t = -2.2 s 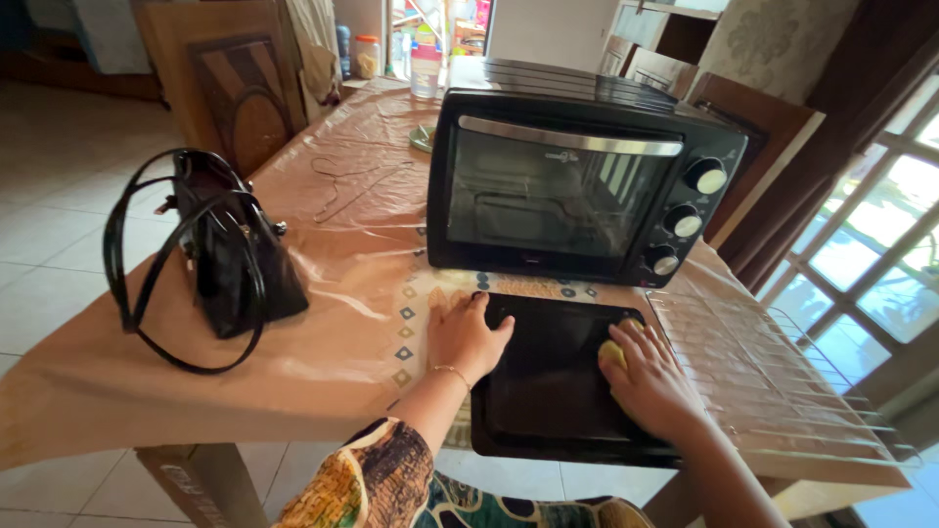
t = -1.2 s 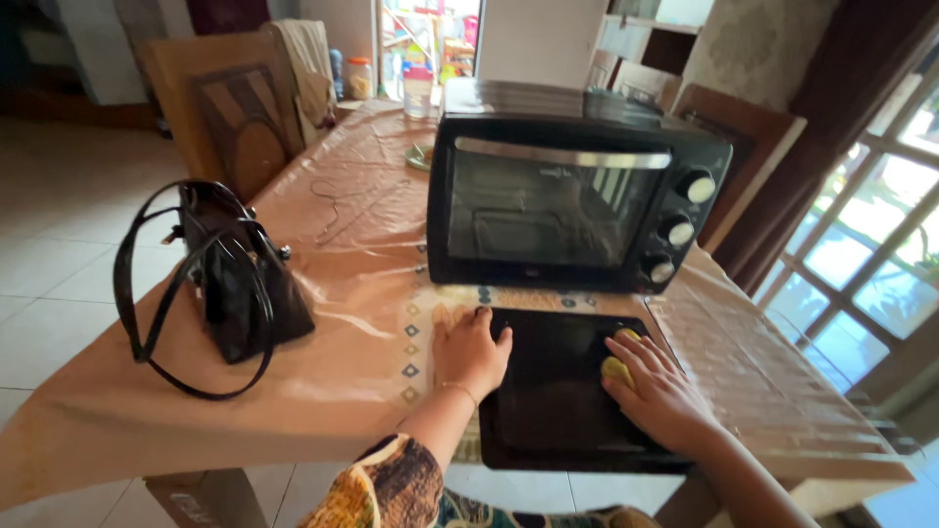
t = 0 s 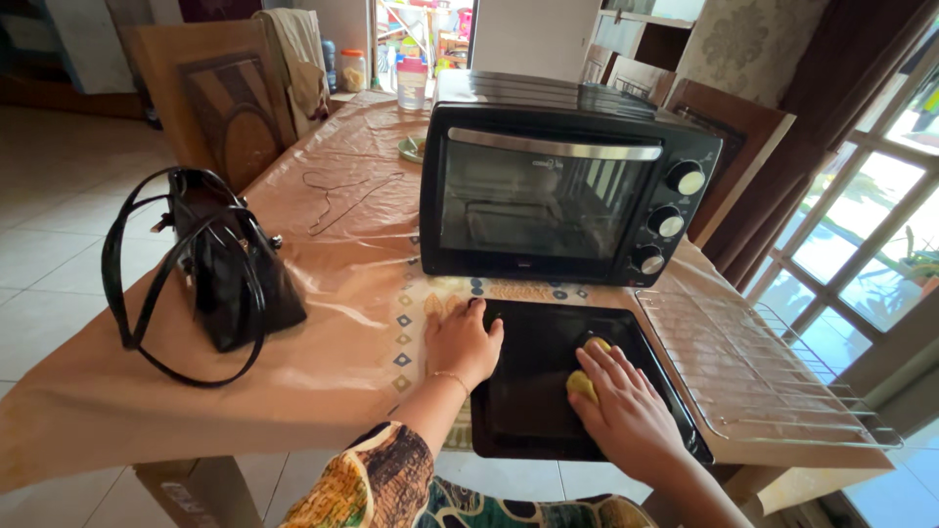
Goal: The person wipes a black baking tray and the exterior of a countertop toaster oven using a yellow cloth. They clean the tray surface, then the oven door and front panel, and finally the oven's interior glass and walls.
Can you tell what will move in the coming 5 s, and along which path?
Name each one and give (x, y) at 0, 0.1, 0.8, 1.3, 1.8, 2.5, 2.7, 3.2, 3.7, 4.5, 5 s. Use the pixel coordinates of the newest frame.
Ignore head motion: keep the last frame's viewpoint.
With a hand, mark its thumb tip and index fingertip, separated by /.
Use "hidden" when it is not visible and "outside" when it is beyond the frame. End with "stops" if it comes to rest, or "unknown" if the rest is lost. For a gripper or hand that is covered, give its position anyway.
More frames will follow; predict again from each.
yellow cloth: (587, 373) (586, 373) (527, 363) (500, 307) (503, 359) (497, 349) (499, 357) (656, 351) (504, 329) (502, 301) (575, 307)
left hand: (498, 318)/(479, 299) (497, 321)/(480, 304) (492, 314)/(478, 301) (479, 316)/(481, 309) (486, 306)/(484, 305) (486, 307)/(483, 295) (486, 303)/(482, 309) (478, 324)/(488, 304) stops
right hand: (576, 396)/(587, 350) (574, 394)/(584, 349) (517, 388)/(525, 344) (492, 328)/(492, 298) (497, 378)/(503, 342) (487, 376)/(495, 340) (492, 379)/(501, 344) (642, 358)/(644, 335) (499, 351)/(500, 321) (499, 306)/(502, 293) (569, 311)/(581, 304)

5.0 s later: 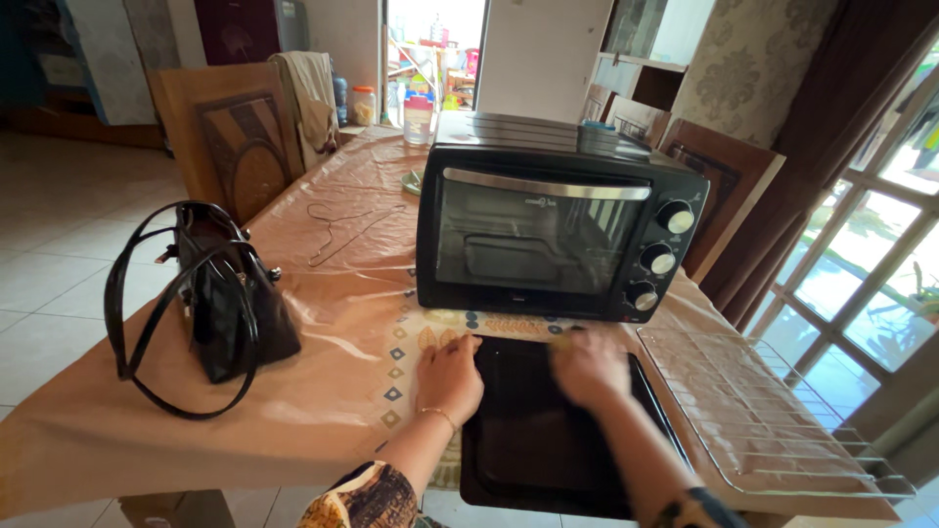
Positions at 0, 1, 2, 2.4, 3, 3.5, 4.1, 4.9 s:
yellow cloth: (565, 343) (533, 400) (531, 418) (618, 427) (624, 420) (599, 414) (626, 415) (623, 390)
right hand: (559, 347)/(572, 340) (529, 418)/(538, 382) (522, 450)/(534, 419) (603, 438)/(621, 428) (616, 431)/(632, 420) (590, 428)/(606, 414) (621, 431)/(636, 420) (615, 406)/(626, 381)

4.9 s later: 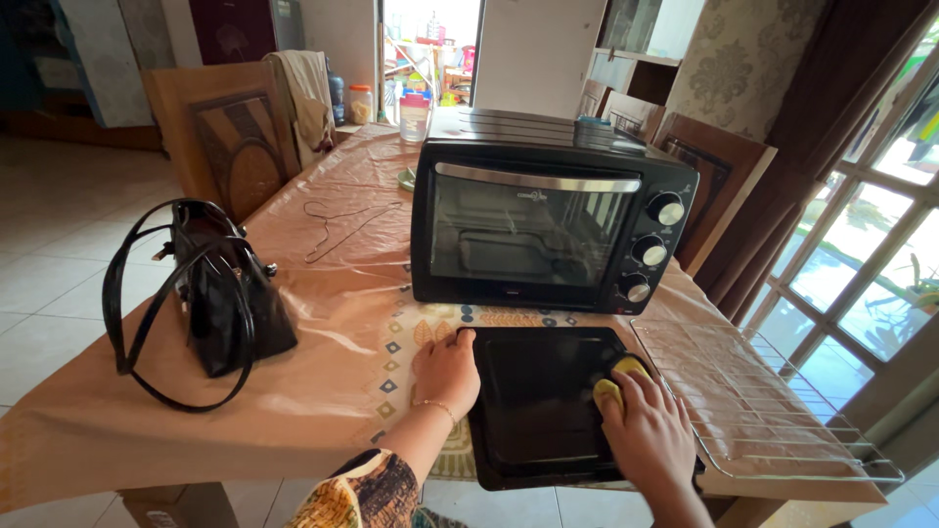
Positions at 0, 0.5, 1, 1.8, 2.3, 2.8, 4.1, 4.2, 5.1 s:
yellow cloth: (618, 380) (557, 375) (552, 368) (534, 356) (553, 368) (560, 393) (495, 360) (505, 390) (575, 329)
right hand: (609, 396)/(621, 371) (548, 392)/(555, 359) (532, 384)/(544, 352) (521, 373)/(529, 343) (547, 390)/(553, 362) (555, 423)/(559, 387) (491, 391)/(490, 358) (509, 431)/(504, 390) (572, 334)/(578, 319)

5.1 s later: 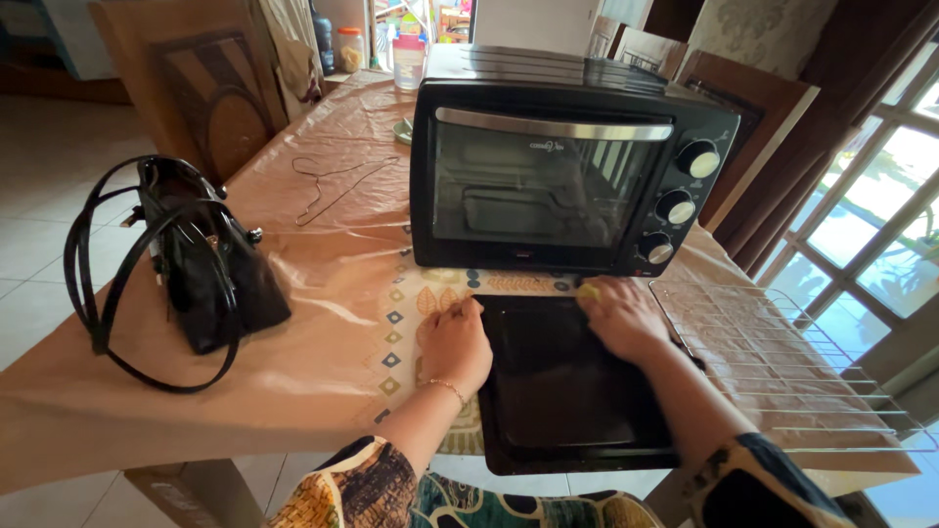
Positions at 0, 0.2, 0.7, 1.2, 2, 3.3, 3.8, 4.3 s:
yellow cloth: (588, 295) (616, 295) (588, 364) (599, 303) (606, 307) (666, 376) (662, 353) (644, 333)
left hand: (470, 325)/(476, 310) (472, 324)/(478, 307) (479, 328)/(500, 314) (474, 329)/(490, 314) (476, 324)/(493, 307) stops
right hand: (586, 300)/(591, 284) (609, 300)/(622, 278) (582, 400)/(585, 355) (592, 319)/(600, 288) (597, 326)/(606, 292) (645, 394)/(659, 362) (643, 367)/(657, 332) (622, 353)/(633, 320)

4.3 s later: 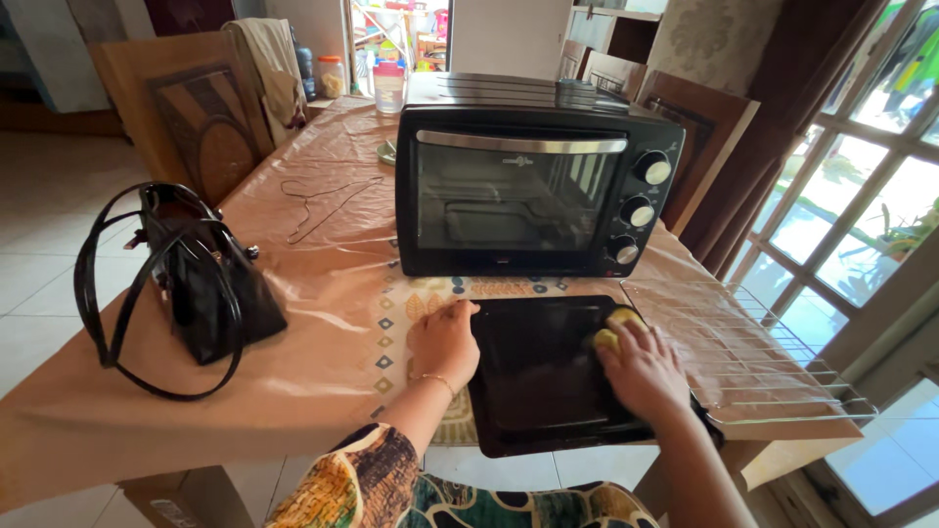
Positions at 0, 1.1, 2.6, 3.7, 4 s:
yellow cloth: (613, 329) (587, 313) (548, 318) (494, 344) (560, 341)
right hand: (595, 348)/(604, 318) (565, 340)/(578, 309) (539, 342)/(548, 310) (490, 375)/(490, 335) (555, 363)/(553, 328)

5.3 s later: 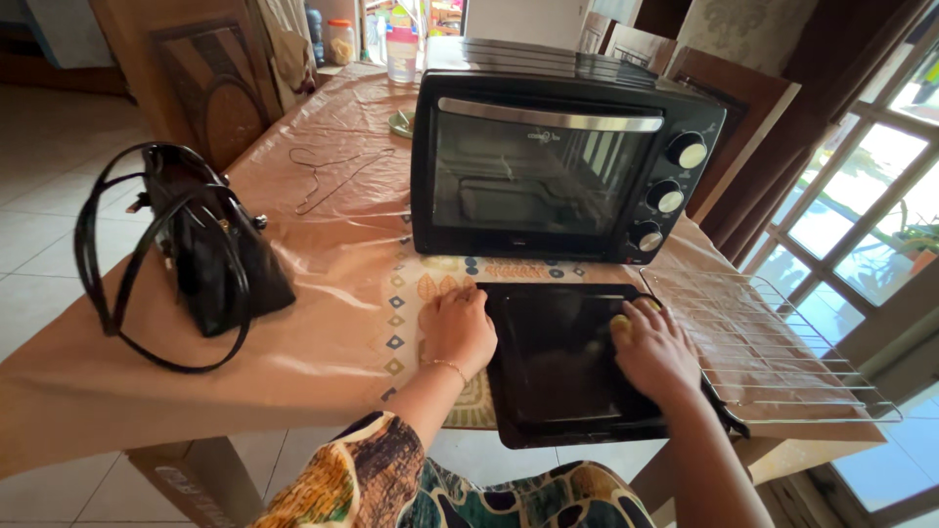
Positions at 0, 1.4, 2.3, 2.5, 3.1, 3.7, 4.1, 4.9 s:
yellow cloth: (627, 320) (512, 297) (589, 292) (576, 336) (507, 285) (549, 348) (612, 333) (600, 362)
left hand: (481, 313)/(481, 297) (480, 323)/(479, 292) (476, 321)/(474, 296) (477, 320)/(475, 290) (478, 324)/(477, 295) (483, 318)/(472, 286) (498, 270)/(504, 277) (500, 309)/(508, 324)
right hand: (610, 326)/(624, 298) (508, 312)/(508, 271) (579, 310)/(590, 278) (580, 373)/(580, 325) (504, 299)/(504, 283) (555, 376)/(557, 341) (602, 356)/(610, 322) (602, 441)/(581, 343)

